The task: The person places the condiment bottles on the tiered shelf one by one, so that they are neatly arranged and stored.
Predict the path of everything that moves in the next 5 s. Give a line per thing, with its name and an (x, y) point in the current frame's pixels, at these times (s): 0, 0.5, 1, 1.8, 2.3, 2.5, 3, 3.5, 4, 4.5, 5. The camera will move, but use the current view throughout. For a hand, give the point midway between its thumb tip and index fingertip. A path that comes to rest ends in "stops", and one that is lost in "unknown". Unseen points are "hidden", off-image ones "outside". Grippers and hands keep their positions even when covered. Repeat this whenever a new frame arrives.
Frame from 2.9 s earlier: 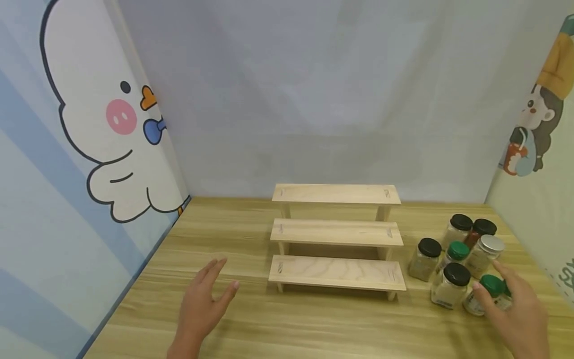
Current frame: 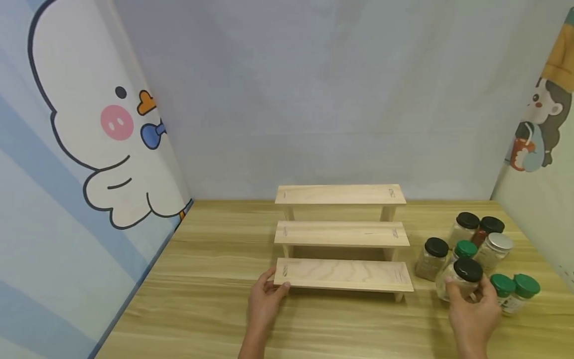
black-lidded glass jar of pale powder: (459, 280) (454, 275) (433, 256) (393, 234) (376, 224) (368, 217) (348, 201) (329, 186) (315, 177) (311, 176) (304, 177)
right hand: (448, 268) (444, 262) (427, 243) (390, 222) (372, 212) (365, 206) (345, 192) (328, 177) (314, 167) (308, 165) (302, 166)

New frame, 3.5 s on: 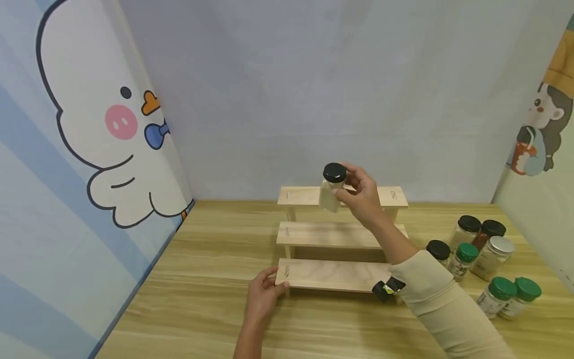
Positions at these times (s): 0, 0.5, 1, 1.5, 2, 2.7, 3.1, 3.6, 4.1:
black-lidded glass jar of pale powder: (332, 187) (318, 178) (313, 177) (306, 178) stops
right hand: (330, 178) (317, 168) (311, 166) (305, 168) (318, 175) (338, 203) (356, 216) (380, 231) (415, 238)

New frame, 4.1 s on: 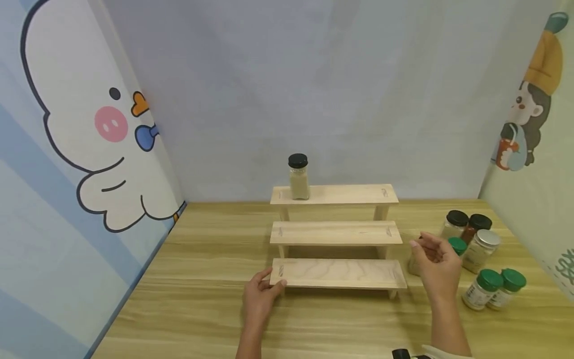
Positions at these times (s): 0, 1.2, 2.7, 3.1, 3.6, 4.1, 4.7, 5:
black-lidded glass jar of gray-brown spice: (419, 259) (424, 254) (423, 230) (416, 217) (400, 201) (377, 187) (352, 177) (343, 176)
right hand: (405, 234) (413, 241) (413, 219) (407, 205) (392, 190) (371, 178) (347, 168) (337, 165)

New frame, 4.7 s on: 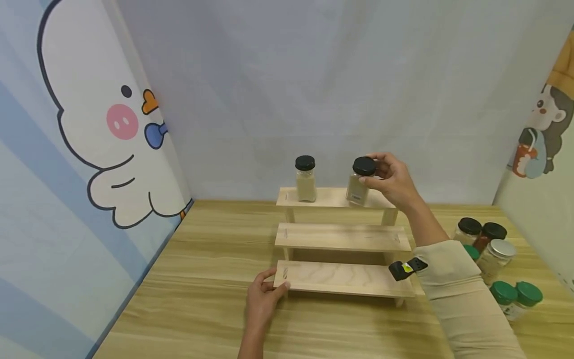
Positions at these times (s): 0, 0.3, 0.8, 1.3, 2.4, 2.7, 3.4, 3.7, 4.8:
black-lidded glass jar of gray-brown spice: (361, 182) (351, 180) (345, 180) stops
right hand: (355, 171) (345, 168) (340, 168) (341, 168) (387, 208) (404, 222) (430, 248) (441, 250) (450, 250)

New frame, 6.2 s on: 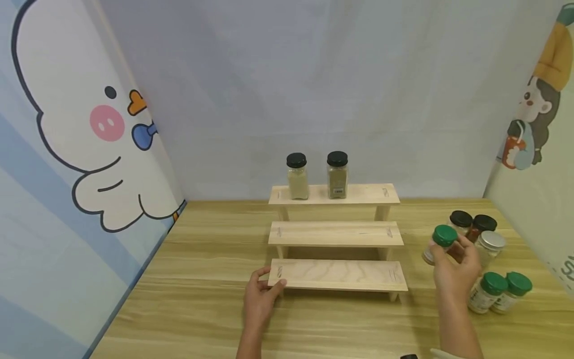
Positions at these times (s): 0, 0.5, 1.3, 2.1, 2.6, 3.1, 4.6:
green-capped spice shaker with picture label: (439, 244) (423, 231) (402, 199) (376, 176) stops
right hand: (427, 233) (414, 220) (394, 191) (370, 165) (370, 165) (383, 183) (443, 245)

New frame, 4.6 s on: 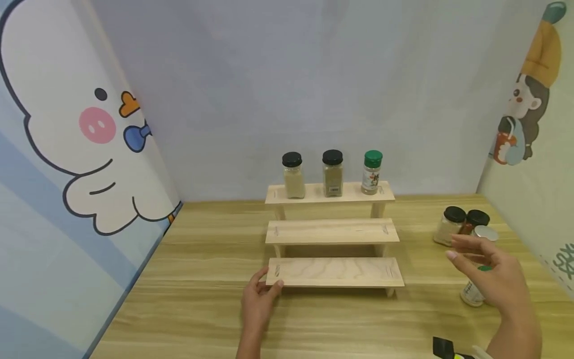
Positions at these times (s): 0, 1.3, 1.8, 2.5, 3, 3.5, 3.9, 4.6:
green-capped spice shaker with white label: (505, 285) (505, 285) (506, 286) (510, 289) (520, 290) (537, 278) (533, 260) (465, 241)
right hand: (438, 241) (509, 259) (499, 267) (486, 269) (497, 269) (512, 263) (513, 248) (447, 231)

